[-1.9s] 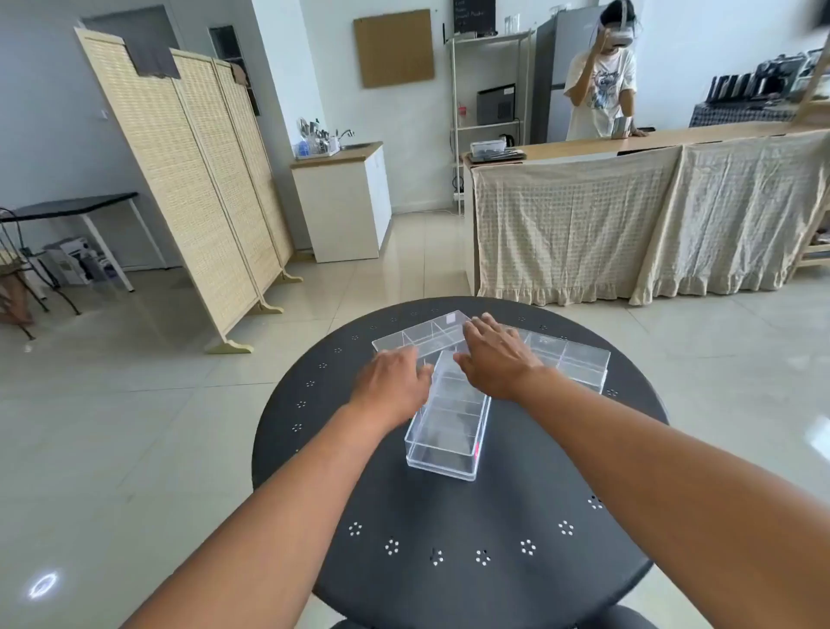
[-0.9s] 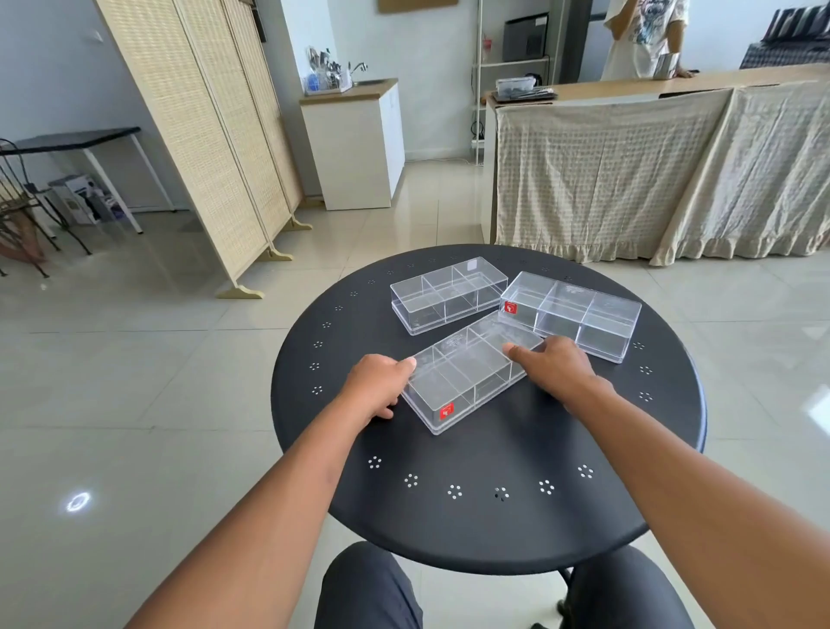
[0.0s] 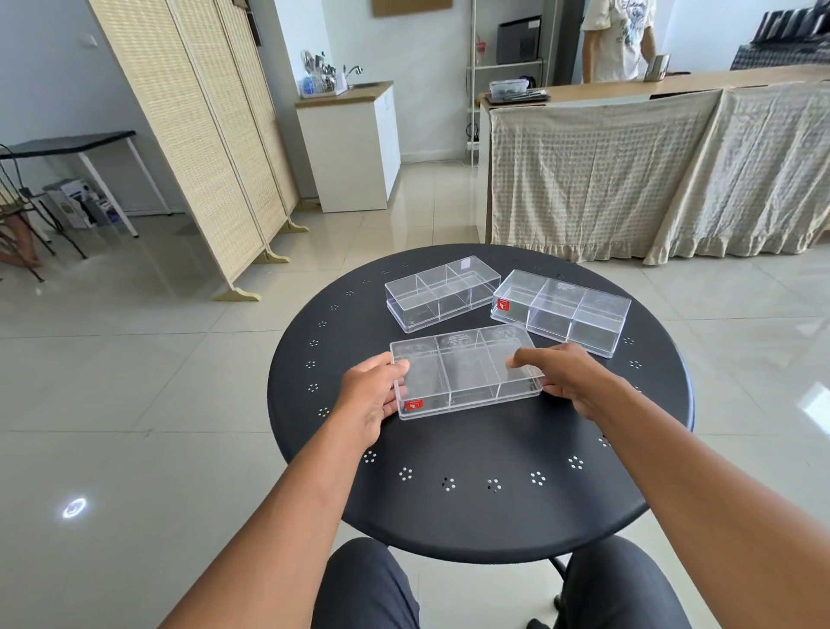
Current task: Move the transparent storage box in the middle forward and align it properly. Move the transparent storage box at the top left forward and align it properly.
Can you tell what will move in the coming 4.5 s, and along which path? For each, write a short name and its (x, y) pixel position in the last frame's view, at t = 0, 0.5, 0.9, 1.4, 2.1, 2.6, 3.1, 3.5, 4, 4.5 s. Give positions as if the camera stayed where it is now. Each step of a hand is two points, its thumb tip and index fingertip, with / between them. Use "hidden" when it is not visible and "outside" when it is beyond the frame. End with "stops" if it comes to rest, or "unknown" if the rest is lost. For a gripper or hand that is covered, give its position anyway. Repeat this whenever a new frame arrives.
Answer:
clear plastic compartment box: (466, 371) (463, 350) (468, 370) (468, 383) (473, 391) stops
clear plastic compartment box: (442, 293) (442, 293) (442, 293) (442, 293) (437, 285) (423, 294) (423, 287) (423, 287) (420, 305) (438, 300)
left hand: (408, 369)/(395, 365) (396, 369)/(395, 325) (399, 361)/(394, 359) (399, 400)/(399, 376) (400, 291)/(386, 307) (380, 298)/(374, 307) (377, 297)/(382, 279) (367, 297)/(371, 287) (372, 319)/(372, 315) (406, 286)/(397, 273)
right hand: (508, 367)/(530, 361) (521, 364)/(514, 341) (537, 341)/(528, 350) (539, 386)/(529, 360) (482, 254)/(489, 262) (463, 272)/(469, 283) (467, 285)/(467, 269) (467, 284)/(473, 270) (482, 311)/(473, 313) (536, 269)/(541, 261)

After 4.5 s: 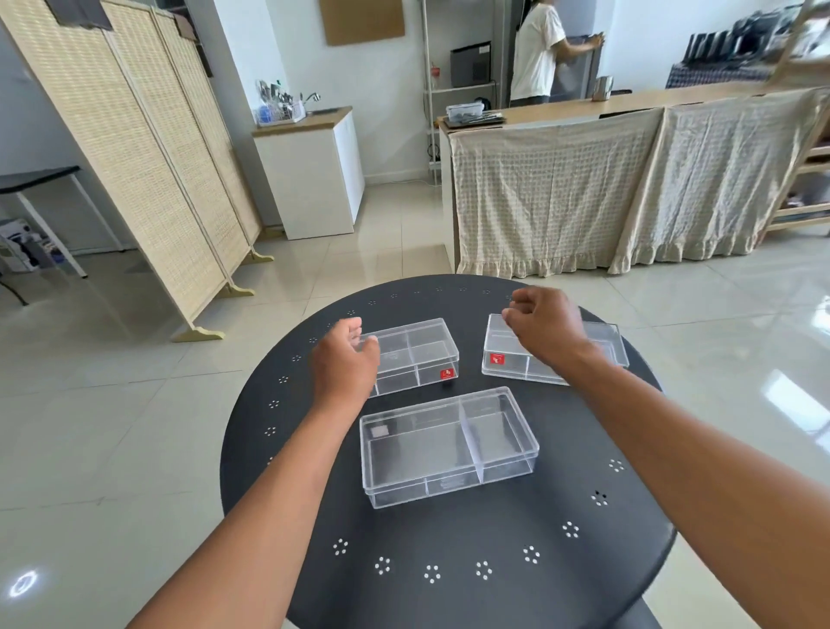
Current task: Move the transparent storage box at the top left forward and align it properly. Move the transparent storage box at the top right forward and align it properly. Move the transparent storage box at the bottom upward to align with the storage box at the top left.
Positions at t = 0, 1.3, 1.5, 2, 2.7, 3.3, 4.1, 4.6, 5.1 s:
clear plastic compartment box: (407, 357) (407, 357) (407, 357) (407, 357) (407, 357) (380, 355) (341, 321) stops
clear plastic compartment box: (555, 350) (566, 313) (562, 308) (555, 349) stops
left hand: (370, 339)/(360, 323) (508, 312)/(513, 300) (498, 305)/(500, 297) (493, 352)/(495, 341) (347, 335)/(351, 322) (323, 367)/(322, 378) (286, 325)/(289, 333) (302, 390)/(313, 391) (366, 449)/(366, 476)
right hand: (509, 310)/(513, 299) (620, 318)/(622, 306) (618, 321)/(618, 290) (621, 345)/(623, 328) (521, 305)/(518, 292) (439, 344)/(435, 345) (396, 310)/(391, 307) (448, 329)/(442, 335) (522, 409)/(529, 430)

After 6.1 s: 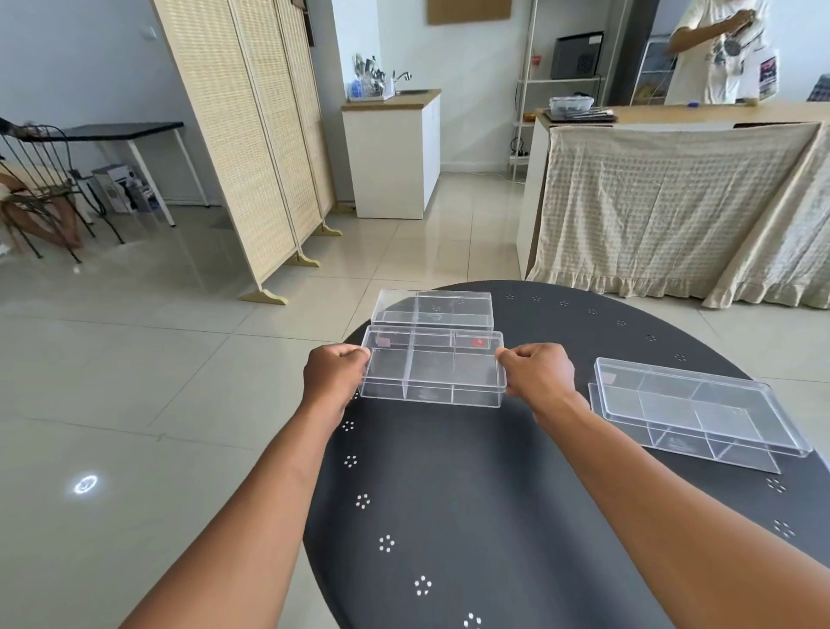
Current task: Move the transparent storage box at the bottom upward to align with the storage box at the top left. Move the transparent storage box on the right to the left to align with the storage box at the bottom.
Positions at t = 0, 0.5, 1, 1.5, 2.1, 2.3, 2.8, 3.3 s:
clear plastic compartment box: (695, 414) (695, 414) (695, 414) (695, 414) (682, 410) (642, 384) (440, 390) (425, 417)
left hand: (363, 356)/(372, 359) (368, 350)/(373, 356) (358, 339)/(363, 345) (508, 346)/(517, 362) (617, 402)/(602, 426) (572, 378)/(552, 416) (341, 392)/(341, 424) (341, 413)/(340, 432)
right hand: (506, 352)/(513, 376) (498, 348)/(511, 372) (505, 337)/(509, 368) (729, 334)/(713, 342) (799, 420)/(789, 429) (767, 389)/(748, 397) (535, 387)/(528, 405) (508, 423)/(500, 436)

